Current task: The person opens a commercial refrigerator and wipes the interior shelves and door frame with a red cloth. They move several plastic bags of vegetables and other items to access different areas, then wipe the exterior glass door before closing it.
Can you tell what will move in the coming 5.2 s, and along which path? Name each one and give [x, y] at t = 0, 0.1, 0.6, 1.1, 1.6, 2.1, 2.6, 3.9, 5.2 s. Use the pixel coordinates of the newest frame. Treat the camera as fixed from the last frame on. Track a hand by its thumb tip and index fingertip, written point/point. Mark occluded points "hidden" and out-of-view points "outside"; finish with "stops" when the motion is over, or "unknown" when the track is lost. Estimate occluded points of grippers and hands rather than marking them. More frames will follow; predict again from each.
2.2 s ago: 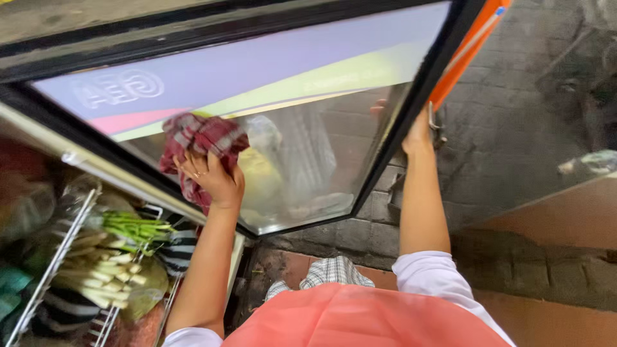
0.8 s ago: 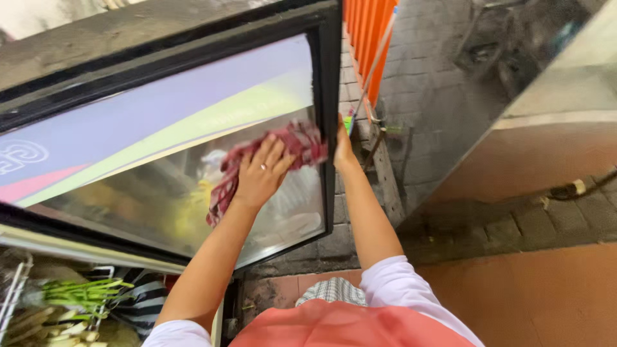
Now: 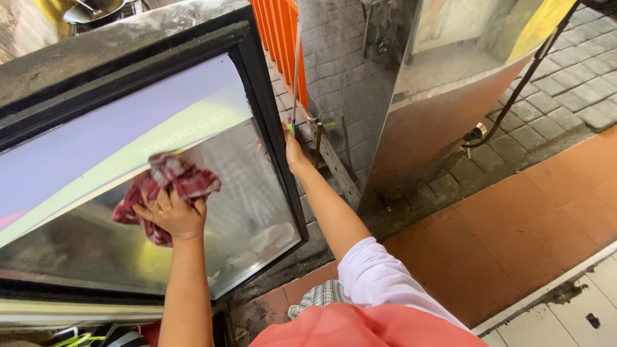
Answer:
red checked cloth: [166, 193] [164, 206] [118, 218] [245, 205] [229, 167] [287, 183] [264, 184] [243, 211] [272, 239]
glass refrigerator door with black frame: [159, 188] [159, 188] [144, 192] [171, 199] [168, 199] [177, 188] [166, 178] [168, 193] [144, 195]
left hand: [199, 193]/[175, 178] [196, 204]/[171, 192] [155, 205]/[91, 220] [258, 204]/[253, 201] [255, 178]/[241, 158] [299, 190]/[309, 172] [269, 193]/[275, 175] [252, 210]/[260, 201] [266, 242]/[278, 229]
right hand: [286, 127]/[268, 128] [285, 125]/[265, 131] [282, 130]/[265, 132] [281, 141]/[265, 144] [281, 147]/[266, 146] [322, 133]/[299, 141] [318, 153]/[297, 157] [302, 173]/[284, 174] [309, 234]/[295, 225]

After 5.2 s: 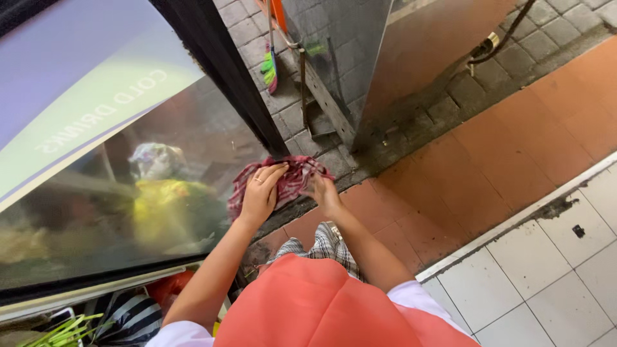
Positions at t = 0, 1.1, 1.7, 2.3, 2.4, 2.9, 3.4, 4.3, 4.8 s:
red checked cloth: [281, 183] [301, 114] [312, 94] [303, 106] [295, 132] [307, 145] [287, 175] [199, 166] [220, 207]
glass refrigerator door with black frame: [121, 145] [121, 145] [143, 136] [124, 123] [124, 123] [124, 123] [124, 123] [133, 146] [129, 182]
left hand: [276, 184]/[287, 167] [224, 179]/[227, 170] [226, 180]/[230, 172] [246, 178]/[243, 166] [259, 176]/[246, 158] [284, 177]/[279, 166] [228, 180]/[233, 175] [227, 145]/[204, 139] [232, 199]/[230, 184]
right hand: [319, 173]/[302, 168] [291, 106]/[290, 101] [305, 96]/[303, 83] [286, 115]/[301, 81] [280, 137]/[288, 105] [333, 126]/[307, 119] [336, 131]/[334, 135] [297, 85]/[281, 92] [295, 117]/[281, 121]

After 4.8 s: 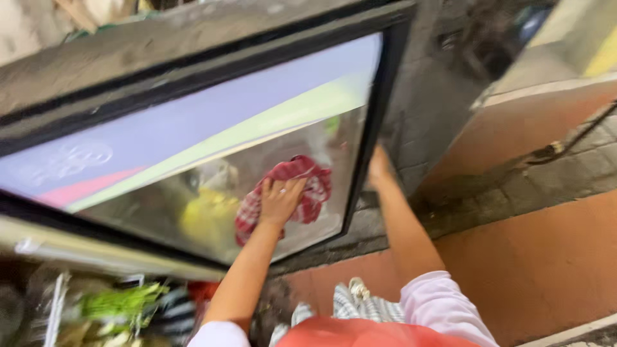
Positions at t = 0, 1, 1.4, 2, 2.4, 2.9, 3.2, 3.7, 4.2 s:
red checked cloth: [286, 196] [203, 264] [215, 293] [268, 331] [258, 346] outside outside outside outside
glass refrigerator door with black frame: [231, 149] [286, 176] [290, 246] stops
left hand: [298, 193]/[303, 179] [207, 245]/[179, 237] [218, 299]/[196, 288] [271, 335]/[264, 329] outside outside outside stops
right hand: [378, 141]/[362, 139] [348, 176]/[330, 174] [336, 222]/[336, 216] [275, 312]/[262, 313] [258, 333]/[248, 329] outside outside outside outside

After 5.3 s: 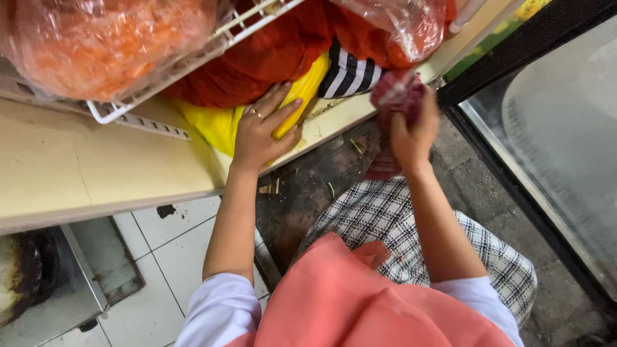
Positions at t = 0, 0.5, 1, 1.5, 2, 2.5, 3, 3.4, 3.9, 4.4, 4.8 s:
red checked cloth: [395, 116] [329, 170] [309, 112] [335, 122] [288, 115] [350, 109] [377, 140] [389, 199] [412, 175] [550, 206] outside
yellow plastic bag: [246, 118] [240, 125] [231, 126] [231, 132] [231, 137] [243, 119] [245, 129] stops
bright red plastic bag: [390, 37] [390, 37] [390, 37] [390, 37] [390, 37] [381, 32] [400, 61] [395, 94] [402, 94] [415, 1] outside
left hand: [296, 126]/[299, 102] [288, 127]/[292, 113] [302, 158]/[309, 143] [288, 136]/[284, 133] [302, 141]/[301, 121] [269, 110]/[270, 109] [349, 61]/outside [341, 66]/[329, 7] [382, 125]/[416, 98] [416, 63]/[450, 32] [490, 94]/[524, 70]
right hand: [396, 117]/[402, 95] [336, 148]/[328, 127] [311, 98]/[316, 74] [337, 87]/[344, 65] [253, 73]/[264, 27] [356, 49]/[367, 53] [391, 113]/[395, 112] [410, 181]/[422, 180] [421, 163]/[439, 141] [598, 178]/[604, 171] outside

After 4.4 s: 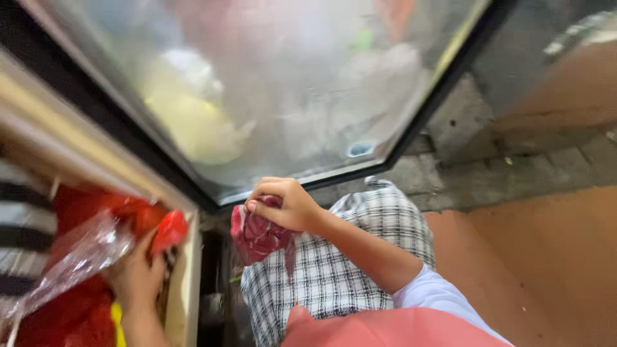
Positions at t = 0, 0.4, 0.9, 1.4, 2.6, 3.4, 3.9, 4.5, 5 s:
red checked cloth: [260, 231] [293, 203] [271, 235] [242, 280] [226, 274] [219, 277] [217, 274] [210, 291] [203, 295]
yellow plastic bag: [118, 323] [118, 323] [118, 323] [118, 323] [118, 323] [118, 323] [118, 323] [118, 323] outside
bright red plastic bag: [130, 227] [106, 234] [137, 241] [122, 279] [154, 272] [138, 288] [145, 278] [139, 310] [134, 314]
left hand: [161, 251]/[153, 225] [197, 224]/[190, 207] [125, 272]/[113, 268] [120, 310]/[101, 306] [165, 293]/[144, 303] [179, 294]/[136, 296] [172, 286]/[146, 281] outside outside
right hand: [250, 208]/[249, 203] [288, 172]/[288, 170] [261, 208]/[261, 206] [203, 273]/[180, 225] [156, 244]/[145, 237] [145, 277]/[133, 262] [160, 249]/[143, 237] [136, 277]/[129, 267] [127, 282]/[124, 270]

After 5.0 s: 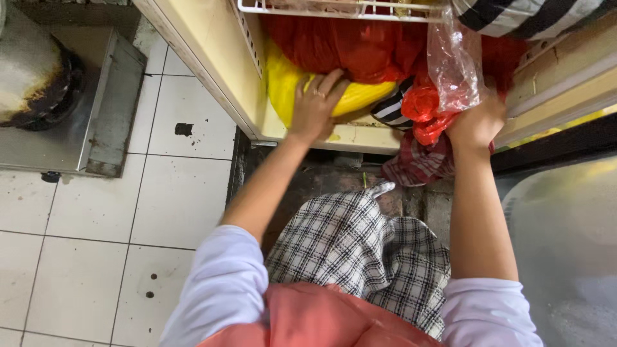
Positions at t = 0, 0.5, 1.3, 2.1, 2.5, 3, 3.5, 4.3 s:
red checked cloth: [420, 161] [414, 175] [342, 135] [342, 142] [386, 146] [355, 141] [362, 162] [364, 164]
yellow plastic bag: [318, 92] [332, 82] [323, 80] [330, 83] [329, 83] [333, 84] [333, 90] [331, 91]
bright red plastic bag: [439, 104] [440, 128] stops
left hand: [338, 114]/[347, 82] [327, 93]/[351, 68] [330, 103]/[352, 71] [334, 106]/[354, 72] [341, 110]/[354, 72] [336, 109]/[355, 76] [338, 114]/[356, 81] [339, 113]/[357, 81]
right hand: [454, 92]/[466, 87] [443, 141]/[480, 122] [313, 136]/[327, 115] [320, 149]/[328, 130] [381, 154]/[389, 135] [339, 140]/[343, 119] [356, 161]/[344, 126] [362, 151]/[362, 121]

